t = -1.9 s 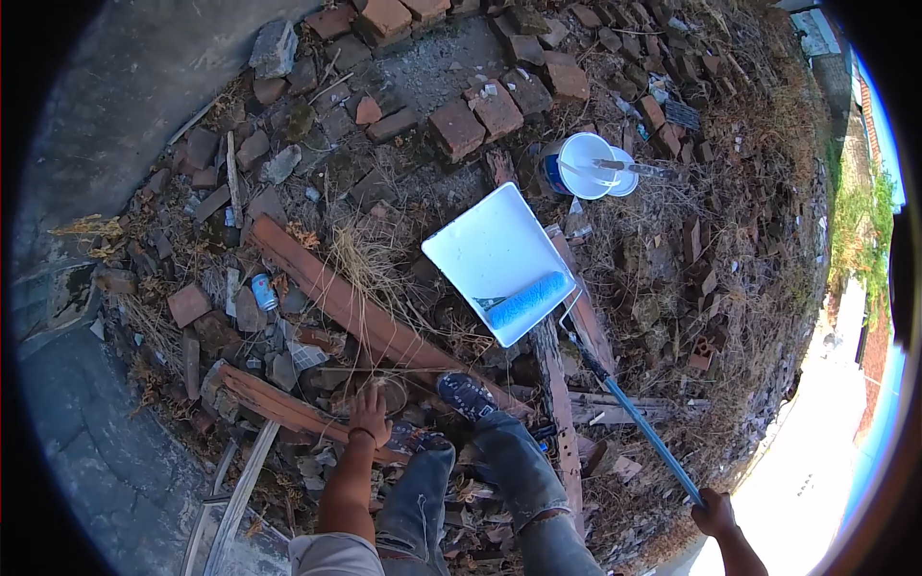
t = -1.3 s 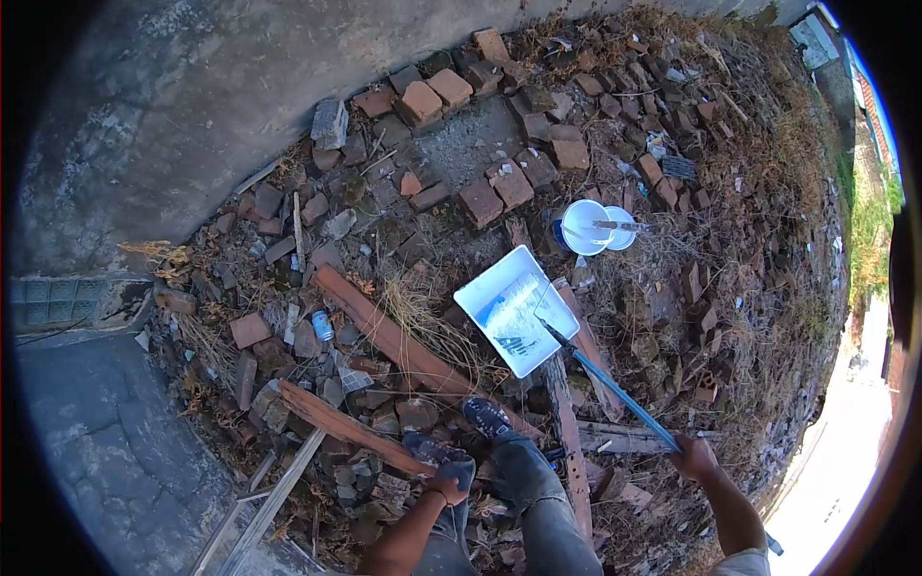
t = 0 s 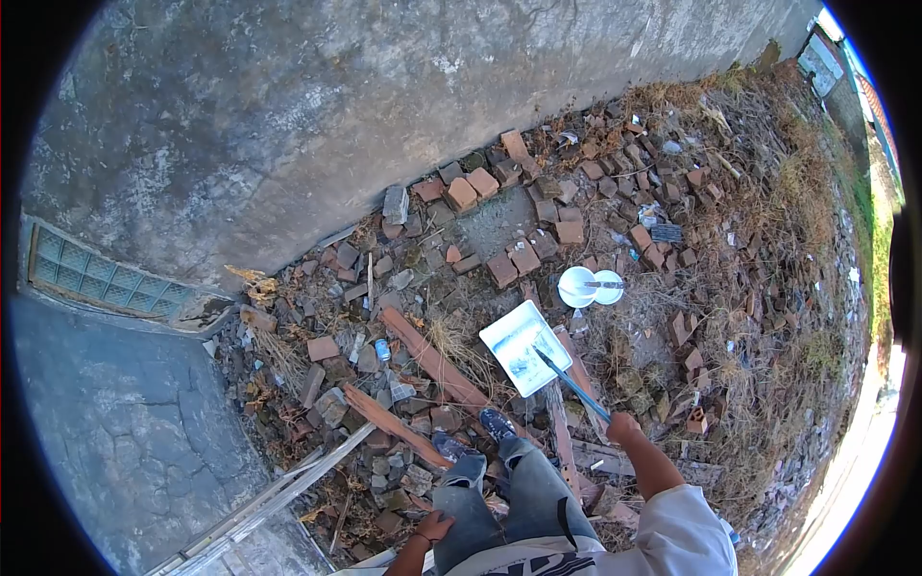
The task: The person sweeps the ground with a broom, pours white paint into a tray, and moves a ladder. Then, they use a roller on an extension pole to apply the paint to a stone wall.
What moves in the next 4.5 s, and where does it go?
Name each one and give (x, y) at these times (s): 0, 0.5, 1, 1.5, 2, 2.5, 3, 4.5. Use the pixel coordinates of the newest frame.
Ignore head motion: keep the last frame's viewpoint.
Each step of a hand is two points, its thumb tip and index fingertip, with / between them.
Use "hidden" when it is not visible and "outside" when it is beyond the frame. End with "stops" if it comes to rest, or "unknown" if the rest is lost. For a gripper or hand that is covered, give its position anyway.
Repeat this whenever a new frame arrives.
paint roller on blue extension pole: (583, 396) (599, 421) (584, 402) (595, 412) (587, 409) (575, 400) (556, 406) (195, 397)
left hand: (454, 516)/(443, 514) (436, 530)/(436, 529) (427, 533)/(429, 531) (426, 531)/(427, 529) (429, 533)/(427, 528) (412, 526)/(404, 523) (387, 521)/(379, 528) (256, 523)/(252, 524)
right hand: (611, 429)/(613, 424) (632, 459)/(633, 451) (604, 429)/(607, 422) (624, 443)/(624, 435) (616, 443)/(620, 435) (600, 427)/(606, 433) (590, 434)/(593, 437) (221, 402)/(227, 402)

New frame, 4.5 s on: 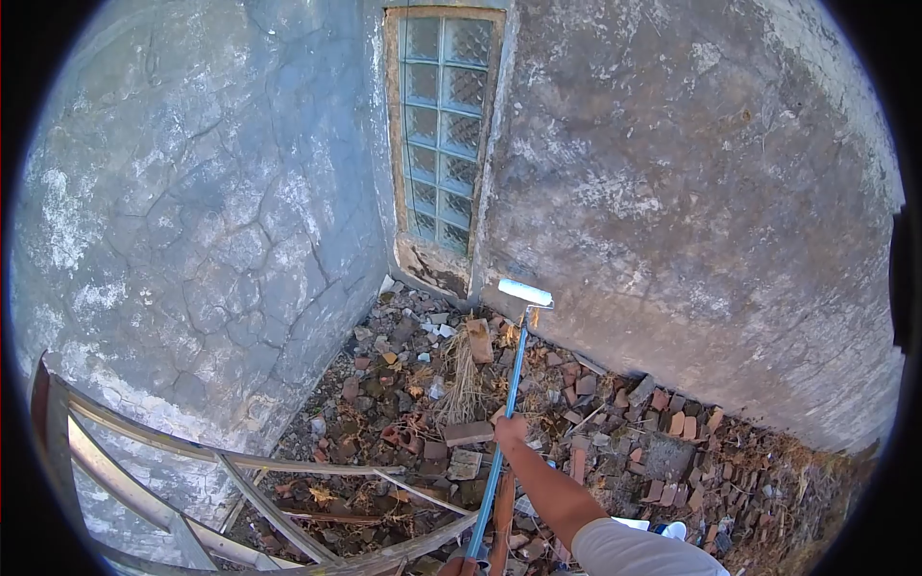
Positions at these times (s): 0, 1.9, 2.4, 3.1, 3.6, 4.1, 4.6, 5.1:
paint roller on blue extension pole: (511, 400) hidden (545, 66) (589, 95) (562, 187) (521, 279) (486, 359) (486, 354)
aluminium stepladder with red top: (245, 497) (245, 497) (245, 497) (245, 497) (245, 497) (245, 497) (236, 481) outside

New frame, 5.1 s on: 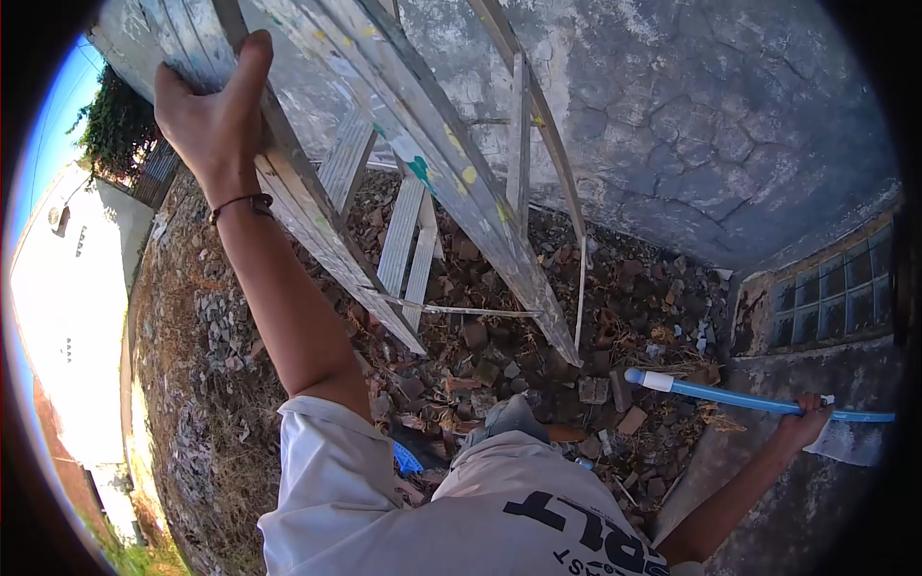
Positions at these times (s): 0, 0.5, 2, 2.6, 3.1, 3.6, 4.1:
paint roller on blue extension pole: (778, 408) (769, 387) (759, 383) (801, 390) (795, 387) (758, 390) (721, 366)
aluminium stepladder with red top: (396, 173) (293, 195) (335, 170) (365, 165) (523, 124) hidden hidden
left hand: (265, 37)/(219, 50) (179, 137)/(157, 131) (258, 105)/(217, 103) (268, 101)/(225, 105) (652, 341)/(650, 294) (581, 347)/(589, 331) (598, 331)/(602, 319)
right hand: (831, 399)/(823, 400) (826, 383)/(814, 388) (801, 376)/(794, 373) (800, 377)/(790, 374) (776, 374)/(766, 374) (731, 371)/(722, 370) (703, 357)/(696, 357)

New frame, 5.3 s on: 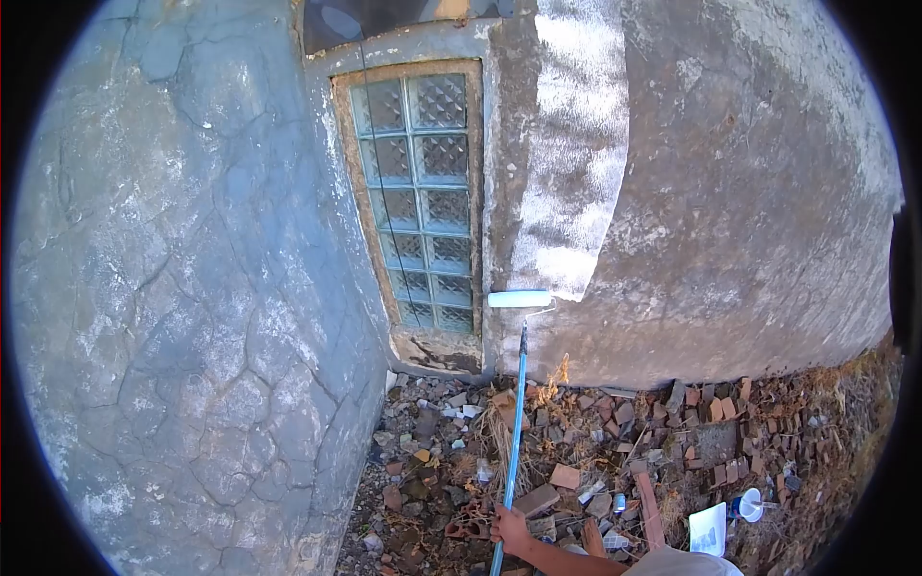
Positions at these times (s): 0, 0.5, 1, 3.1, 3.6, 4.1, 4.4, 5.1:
paint roller on blue extension pole: (516, 439) hidden hidden hidden hidden (534, 369) (558, 304) (662, 125)

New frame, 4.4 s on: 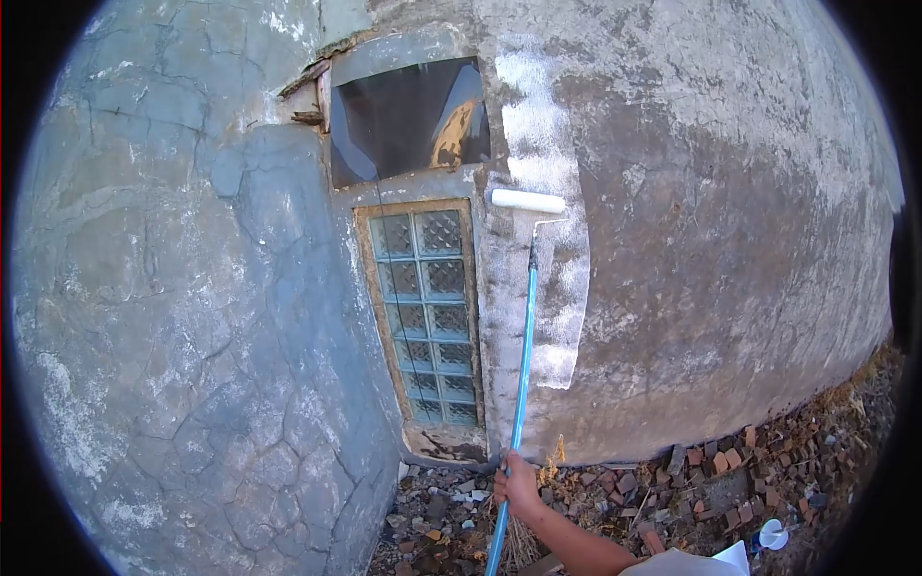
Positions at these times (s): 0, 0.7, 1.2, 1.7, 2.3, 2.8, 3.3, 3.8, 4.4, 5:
paint roller on blue extension pole: (524, 382) (563, 263) (564, 356) (552, 405) (530, 339) (525, 264) (527, 338) (537, 336) (541, 381) (531, 395)
left hand: (503, 575)/(493, 562) (575, 503)/(566, 476) (572, 557)/(559, 542) (554, 555)/(549, 546) (512, 527)/(518, 519) (487, 524)/(483, 497) (483, 540)/(482, 519) (504, 449)/(510, 441) (204, 393)/(172, 395) (202, 395)/(170, 391)
right hand: (512, 452)/(504, 468) (560, 268)/(556, 292) (563, 394)/(559, 413) (549, 472)/(544, 487) (527, 376)/(521, 395) (523, 264)/(519, 287) (523, 379)/(519, 396) (536, 363)/(530, 383) (540, 432)/(535, 450) (524, 466)/(520, 481)

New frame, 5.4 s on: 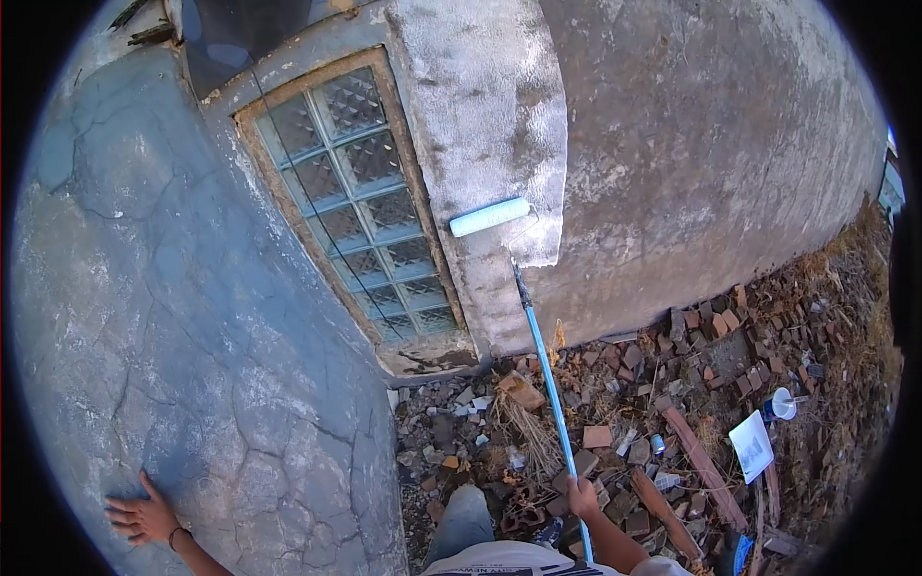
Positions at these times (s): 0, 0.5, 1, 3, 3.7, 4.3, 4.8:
paint roller on blue extension pole: (553, 396) (552, 425) (544, 418) (562, 177) (610, 81) (599, 287) (587, 352)
left hand: (138, 475)/(105, 495) (479, 421)/(470, 419) (547, 419)/(551, 425) (574, 171)/(571, 179) (630, 95)/(583, 67) (622, 326)/(605, 322) (609, 399)/(594, 401)
right hand: (571, 477)/(572, 490) (569, 494)/(570, 509) (562, 465)/(563, 483) (595, 472)/(587, 481) (661, 320)/(654, 354) (643, 500)/(635, 514) (636, 516)/(629, 528)

